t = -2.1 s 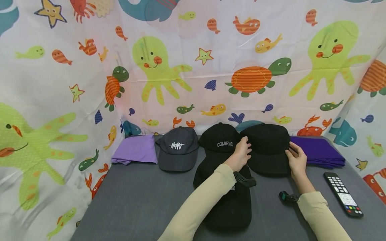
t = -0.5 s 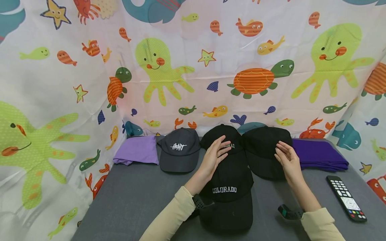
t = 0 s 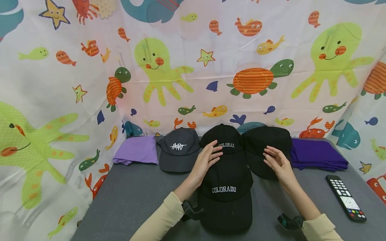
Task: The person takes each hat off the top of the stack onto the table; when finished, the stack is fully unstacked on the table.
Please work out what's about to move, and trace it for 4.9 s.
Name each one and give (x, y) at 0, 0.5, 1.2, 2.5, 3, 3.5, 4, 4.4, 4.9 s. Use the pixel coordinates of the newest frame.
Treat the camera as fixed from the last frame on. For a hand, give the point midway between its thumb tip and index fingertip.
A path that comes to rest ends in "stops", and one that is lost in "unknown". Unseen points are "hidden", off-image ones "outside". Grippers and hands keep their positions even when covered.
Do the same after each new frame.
black COLORADO cap: (224, 191) (224, 191) (224, 191) (224, 194) (223, 196) (220, 197) (208, 198) (196, 200) (176, 202)
left hand: (216, 142) (208, 151) (202, 172) (203, 176) (202, 176) (198, 175) (186, 176) (176, 178) (156, 179)
right hand: (267, 151) (257, 161) (247, 175) (244, 176) (243, 176) (240, 177) (229, 177) (218, 178) (198, 182)

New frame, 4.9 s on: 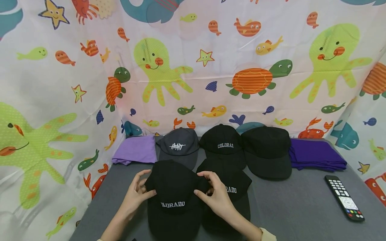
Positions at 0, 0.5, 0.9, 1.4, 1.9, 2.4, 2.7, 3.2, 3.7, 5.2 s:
black COLORADO cap: (175, 202) (153, 202) (142, 200) (128, 200) stops
left hand: (155, 179) (136, 181) (127, 181) (114, 184) (110, 183) (108, 181) (107, 179) (114, 175) (123, 173) (194, 178)
right hand: (197, 182) (176, 185) (167, 186) (158, 190) (156, 188) (154, 189) (156, 190) (159, 189) (168, 192) (234, 176)

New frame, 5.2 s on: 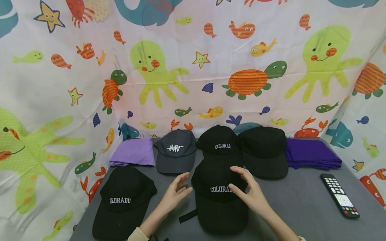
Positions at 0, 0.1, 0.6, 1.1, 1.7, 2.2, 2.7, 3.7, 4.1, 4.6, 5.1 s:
black COLORADO cap: (221, 193) (221, 193) (222, 193) (222, 193) (223, 194) (229, 194) (243, 198) (287, 206) (294, 208) stops
left hand: (192, 178) (194, 179) (199, 177) (201, 176) (204, 176) (209, 175) (222, 176) (262, 195) (270, 197) (271, 196) (268, 194)
right hand: (231, 176) (234, 176) (239, 177) (239, 178) (241, 177) (247, 176) (263, 179) (306, 188) (315, 190) (315, 191) (312, 186)

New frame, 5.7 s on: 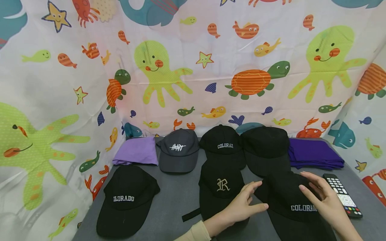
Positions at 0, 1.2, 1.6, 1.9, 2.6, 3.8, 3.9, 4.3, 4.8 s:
black cap with gold R: (223, 189) (223, 189) (223, 189) (224, 191) (223, 192) (205, 202) (204, 202) (200, 203) (200, 204)
left hand: (265, 192) (223, 177) (212, 175) (209, 175) (208, 175) (192, 183) (191, 183) (187, 185) (186, 185)
right hand: (300, 177) (251, 178) (244, 180) (242, 179) (238, 180) (221, 187) (220, 188) (216, 189) (217, 190)

